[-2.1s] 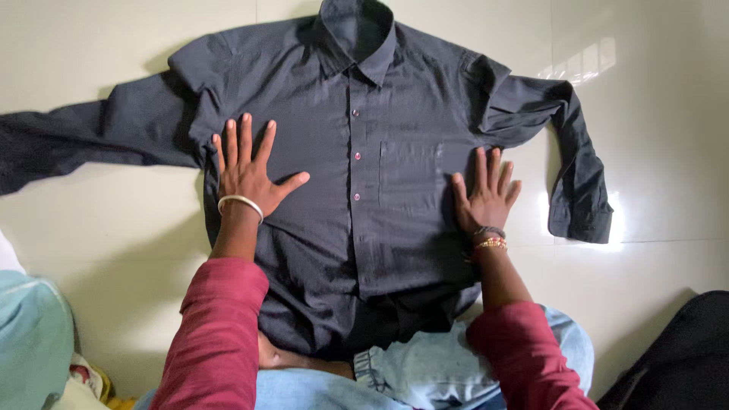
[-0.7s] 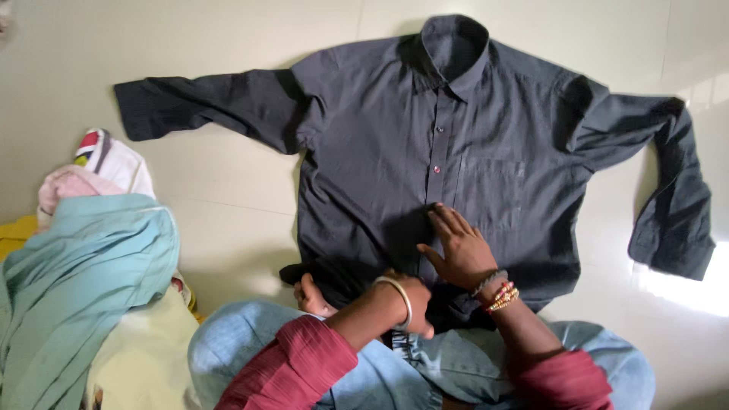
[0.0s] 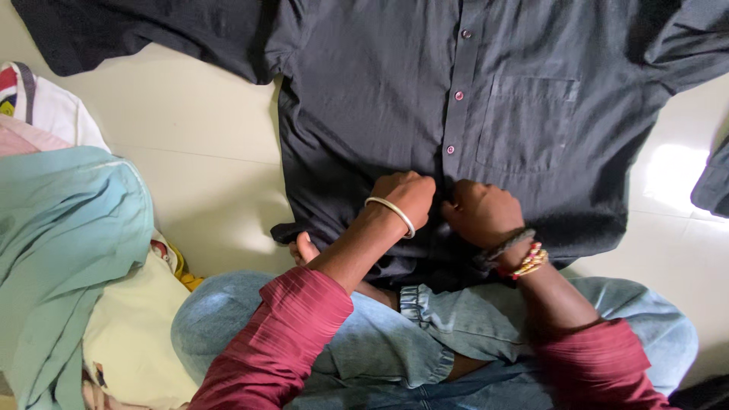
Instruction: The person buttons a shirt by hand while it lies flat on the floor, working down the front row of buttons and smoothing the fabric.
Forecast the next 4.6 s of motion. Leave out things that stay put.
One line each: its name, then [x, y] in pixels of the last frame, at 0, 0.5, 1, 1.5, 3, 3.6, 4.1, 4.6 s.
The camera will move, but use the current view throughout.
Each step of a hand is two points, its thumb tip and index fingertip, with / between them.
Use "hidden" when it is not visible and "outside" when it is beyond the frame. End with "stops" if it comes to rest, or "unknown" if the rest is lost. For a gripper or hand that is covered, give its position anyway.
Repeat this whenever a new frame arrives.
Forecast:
left hand: [416, 205]/[418, 199] [436, 195]/[436, 192] [435, 197]/[437, 193] [447, 196]/[444, 184] [448, 194]/[457, 188] [448, 193]/[456, 184] [445, 194]/[450, 184] [447, 196]/[450, 185]
right hand: [445, 205]/[460, 202] [456, 211]/[463, 205] [459, 208]/[461, 207] [463, 203]/[463, 199] stops

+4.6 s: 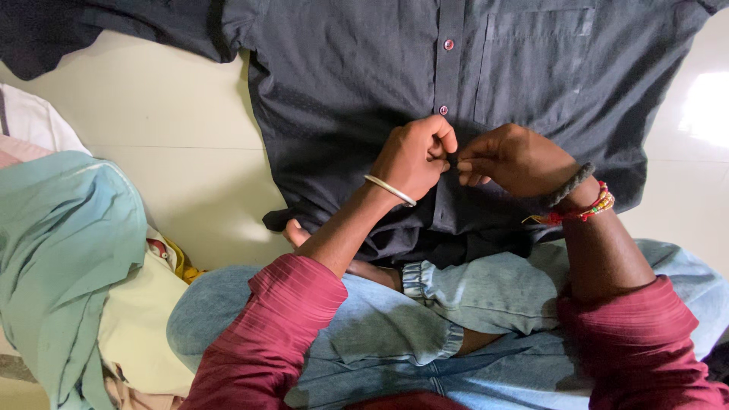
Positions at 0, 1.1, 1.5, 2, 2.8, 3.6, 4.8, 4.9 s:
left hand: [445, 160]/[448, 147] [445, 156]/[455, 148] [445, 155]/[459, 144] [450, 155]/[458, 140] [446, 148]/[451, 135] [444, 152]/[448, 143] [431, 157]/[422, 144] [427, 167]/[418, 152]
right hand: [462, 165]/[460, 170] [464, 163]/[469, 158] [460, 156]/[466, 161] [463, 154]/[466, 159] [473, 151]/[466, 152] [461, 159]/[464, 157] [492, 119]/[488, 119] [493, 116]/[492, 115]

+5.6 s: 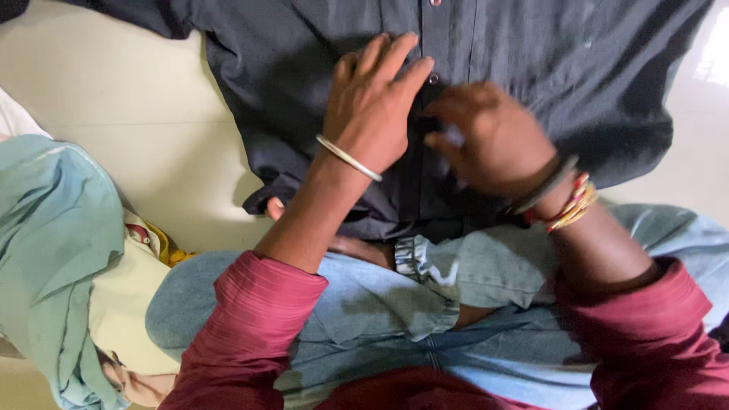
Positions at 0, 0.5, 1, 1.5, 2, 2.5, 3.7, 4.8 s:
dark grey long-sleeved button shirt: [435, 34] [437, 29] [430, 27] [430, 39] [417, 41] [416, 35] [419, 32] [419, 41]
left hand: [400, 114]/[422, 75] [405, 150]/[432, 49] [405, 139]/[436, 46] [411, 144]/[424, 52] [376, 111]/[322, 13] [413, 124]/[417, 38] [425, 122]/[429, 43] [398, 126]/[392, 33]
right hand: [432, 149]/[435, 121] [437, 132]/[421, 113] [434, 135]/[416, 122] [444, 119]/[446, 105] [465, 114]/[531, 1] [469, 119]/[544, 2] [433, 124]/[442, 59] [445, 118]/[473, 19]

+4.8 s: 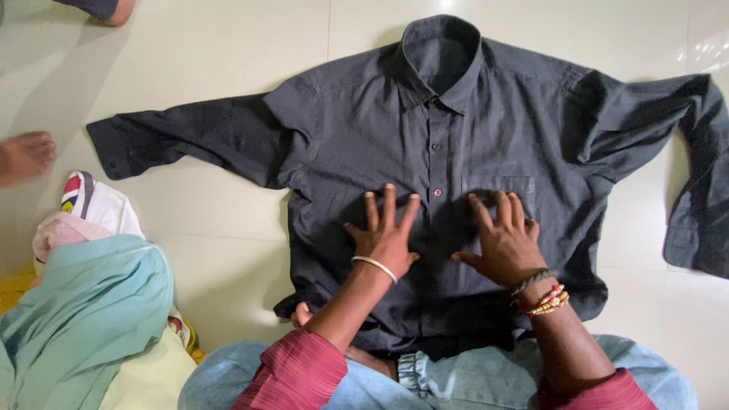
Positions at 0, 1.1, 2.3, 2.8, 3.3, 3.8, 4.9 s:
dark grey long-sleeved button shirt: [436, 206] [428, 235] [425, 299] [425, 299] [425, 299] [446, 226] [430, 204]
left hand: [417, 260]/[417, 197] [389, 304]/[381, 235] outside/[193, 389] [294, 403]/[266, 347] [413, 315]/[419, 271] [424, 264]/[437, 213] [430, 270]/[441, 213]
right hand: [455, 259]/[473, 196] [440, 310]/[469, 253] [386, 318]/[393, 307] [429, 328]/[435, 324] [449, 330]/[460, 301] [427, 329]/[444, 276] [443, 334]/[433, 308]

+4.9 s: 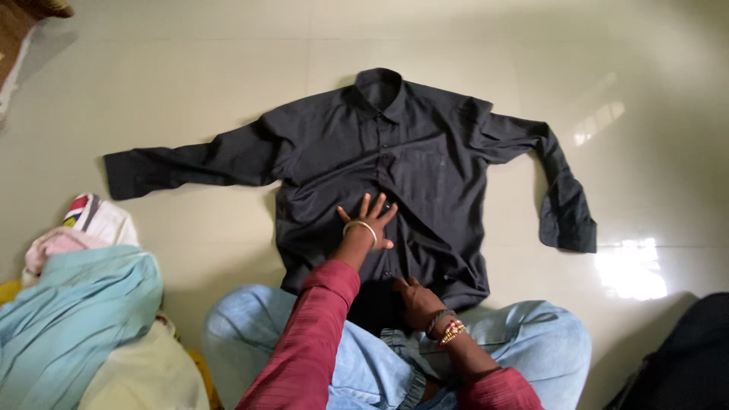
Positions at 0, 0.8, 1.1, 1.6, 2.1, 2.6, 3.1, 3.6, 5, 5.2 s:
dark grey long-sleeved button shirt: [386, 186] [383, 183] [398, 202] [401, 195] [406, 235] [397, 200] [395, 188] [400, 200] [393, 202] [394, 198]
left hand: [391, 250]/[395, 207] [389, 240]/[397, 192] [373, 347]/[381, 314] [381, 301]/[399, 269] [391, 281]/[394, 272] [390, 264]/[397, 258] [397, 250]/[403, 253] [403, 258]/[406, 254] [390, 261]/[407, 253] [390, 259]/[404, 252]
right hand: [407, 309]/[397, 289] [413, 299]/[409, 293] [436, 324]/[440, 320] [402, 293]/[409, 261] [403, 282]/[419, 271] [417, 265]/[421, 262] [413, 255]/[416, 256] [414, 261]/[415, 261] [408, 265]/[402, 259] [409, 262]/[404, 257]

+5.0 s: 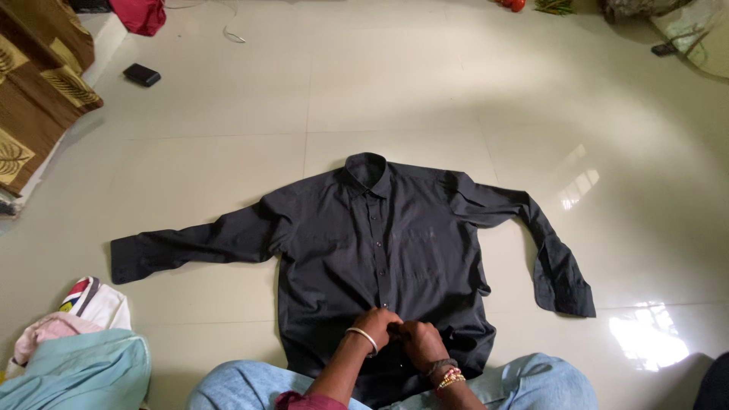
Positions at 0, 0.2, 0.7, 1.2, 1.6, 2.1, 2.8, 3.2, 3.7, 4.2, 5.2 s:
dark grey long-sleeved button shirt: [382, 269] [381, 265] [380, 268] [377, 262] [374, 260] [376, 249] [412, 255] [396, 270] [388, 225] [394, 230] [394, 251]
left hand: [384, 331]/[401, 321] [384, 329]/[398, 320] [387, 332]/[392, 325] [386, 342]/[390, 337] [382, 319]/[387, 307] [390, 275]/[389, 235] [422, 291]/[434, 260] [408, 317]/[409, 266] [385, 231]/[393, 186] [369, 330]/[361, 288] [351, 303]/[337, 257]
right hand: [404, 334]/[397, 328] [404, 331]/[399, 326] [404, 330]/[401, 325] [398, 341]/[403, 340] [382, 361]/[393, 348] outside/[380, 368] [385, 370]/[388, 349] [383, 401]/[391, 371] [372, 409]/[383, 365] [407, 364]/[425, 344] outside/[403, 369]

